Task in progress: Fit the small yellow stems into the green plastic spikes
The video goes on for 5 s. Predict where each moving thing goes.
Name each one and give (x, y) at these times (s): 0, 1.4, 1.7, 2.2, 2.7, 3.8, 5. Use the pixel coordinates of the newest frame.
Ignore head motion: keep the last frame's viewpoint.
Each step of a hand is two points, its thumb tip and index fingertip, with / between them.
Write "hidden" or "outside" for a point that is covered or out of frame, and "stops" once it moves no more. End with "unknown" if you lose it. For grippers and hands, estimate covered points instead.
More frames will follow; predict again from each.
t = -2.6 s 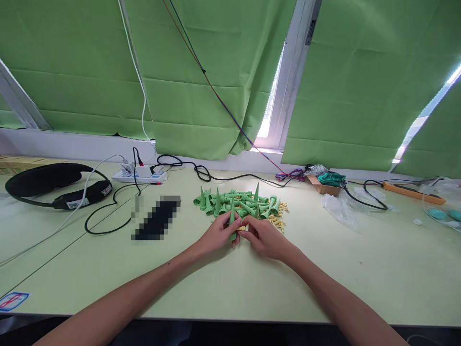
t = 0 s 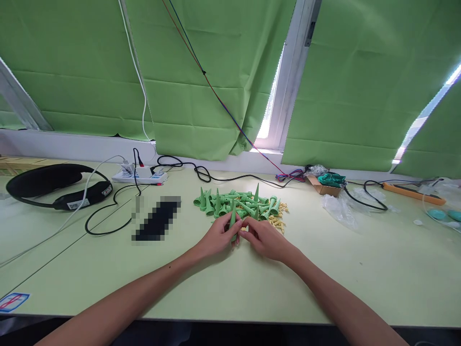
right hand: (242, 233)/(243, 234) (243, 235)/(246, 236) (244, 232)/(244, 240) (244, 235)/(245, 236) (243, 232)/(245, 238) (244, 233)/(245, 241) (251, 217)/(248, 219)

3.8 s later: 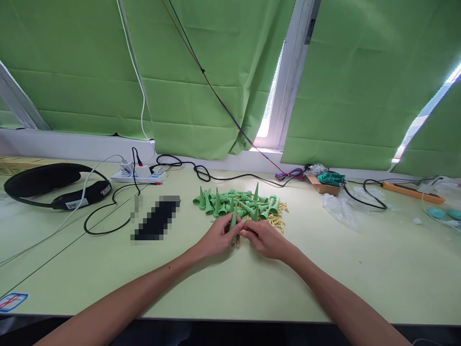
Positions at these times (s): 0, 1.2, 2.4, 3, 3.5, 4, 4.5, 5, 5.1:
green plastic spike: (233, 228) (231, 227) (237, 239) (264, 212) (268, 185) (259, 191) stops
small yellow stem: (241, 232) (239, 230) (239, 244) (267, 219) (272, 192) hidden hidden hidden hidden
left hand: (246, 223)/(242, 232) (240, 213)/(241, 228) (249, 228)/(242, 247) (248, 226)/(244, 232) (250, 243)/(242, 254) (251, 246)/(243, 257) stops
right hand: (244, 232)/(245, 240) (251, 216)/(247, 218) (246, 213)/(250, 225) (277, 194)/(275, 203) (272, 174)/(268, 181) (262, 179)/(260, 185) (261, 177)/(259, 183) (262, 188)/(264, 191) (263, 195)/(264, 196)

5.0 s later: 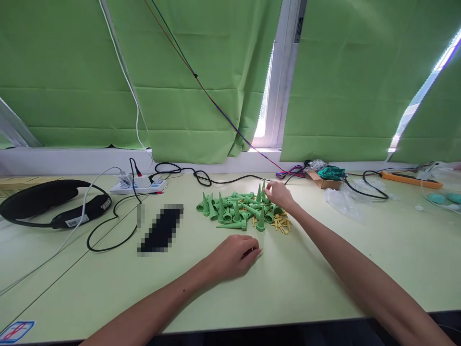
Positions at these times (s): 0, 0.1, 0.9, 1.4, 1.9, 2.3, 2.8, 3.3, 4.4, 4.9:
green plastic spike: hidden hidden (269, 198) (268, 188) (250, 214) (244, 222) (238, 218) (241, 221) (245, 226) (246, 228)
small yellow stem: hidden hidden hidden hidden hidden hidden hidden (275, 200) (252, 222) (252, 223)
left hand: (259, 250)/(252, 262) (259, 250)/(251, 261) (258, 252)/(250, 261) (258, 242)/(256, 253) (245, 220)/(250, 234) (247, 220)/(248, 234) (246, 220)/(240, 229) (247, 222)/(243, 229) (249, 228)/(248, 228) (250, 230)/(249, 231)
right hand: (265, 189)/(267, 191) (266, 195)/(268, 196) (266, 197)/(270, 198) (270, 196)/(274, 197) (253, 222)/(254, 220) (247, 234)/(244, 226) (246, 233)/(244, 228) (278, 198)/(276, 205) (255, 225)/(256, 225) (255, 226)/(259, 230)

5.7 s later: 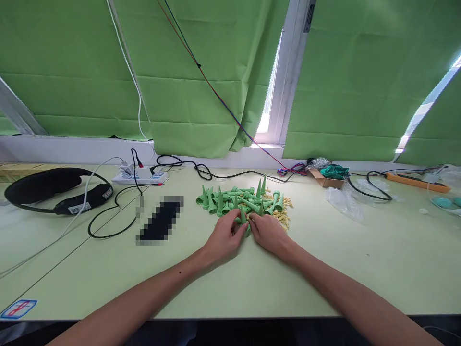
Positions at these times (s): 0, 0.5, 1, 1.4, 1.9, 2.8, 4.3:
green plastic spike: (244, 220) (243, 219) (243, 218) (242, 219) (242, 219) (241, 218) (237, 214)
left hand: (248, 224)/(246, 223) (247, 222)/(243, 224) (248, 223)/(241, 226) (247, 222)/(240, 224) (247, 223)/(242, 224) (246, 222)/(243, 223) (243, 211)/(240, 212)
right hand: (251, 220)/(254, 226) (250, 218)/(250, 223) (250, 216)/(249, 225) (249, 215)/(246, 221) (248, 218)/(246, 223) (247, 216)/(249, 220) (249, 215)/(245, 218)

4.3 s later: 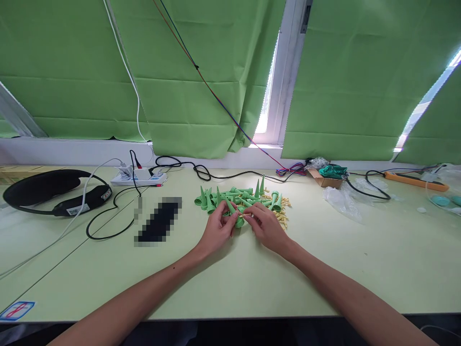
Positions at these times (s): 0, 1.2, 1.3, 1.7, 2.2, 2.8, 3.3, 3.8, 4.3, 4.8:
left hand: (241, 212)/(237, 213) (242, 216)/(239, 217) (243, 216)/(240, 217) (242, 216)/(238, 219) (242, 214)/(239, 215) (241, 215)/(239, 216) (243, 218)/(241, 218) (244, 219)/(242, 219) (242, 216)/(239, 217) (244, 221)/(243, 221)
right hand: (246, 215)/(242, 218) (247, 215)/(246, 219) (247, 214)/(246, 220) (247, 214)/(247, 221) (246, 216)/(246, 222) (246, 216)/(248, 223) (246, 215)/(253, 225) (246, 216)/(256, 229) (245, 216)/(251, 226) (246, 215)/(255, 230)

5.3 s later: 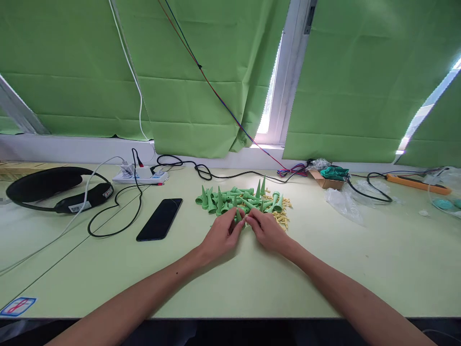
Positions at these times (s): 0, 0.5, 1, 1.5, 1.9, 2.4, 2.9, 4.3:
left hand: (245, 221)/(244, 222) (243, 218)/(242, 218) (243, 217)/(241, 218) (242, 217)/(241, 217) (240, 210)/(237, 210) (242, 214)/(239, 213) (245, 216)/(242, 216) (245, 218)/(242, 219)
right hand: (248, 217)/(250, 226) (246, 216)/(249, 225) (247, 217)/(245, 221) (246, 217)/(246, 221) (247, 220)/(241, 215) (245, 220)/(245, 221) (246, 216)/(251, 227) (247, 222)/(245, 222)

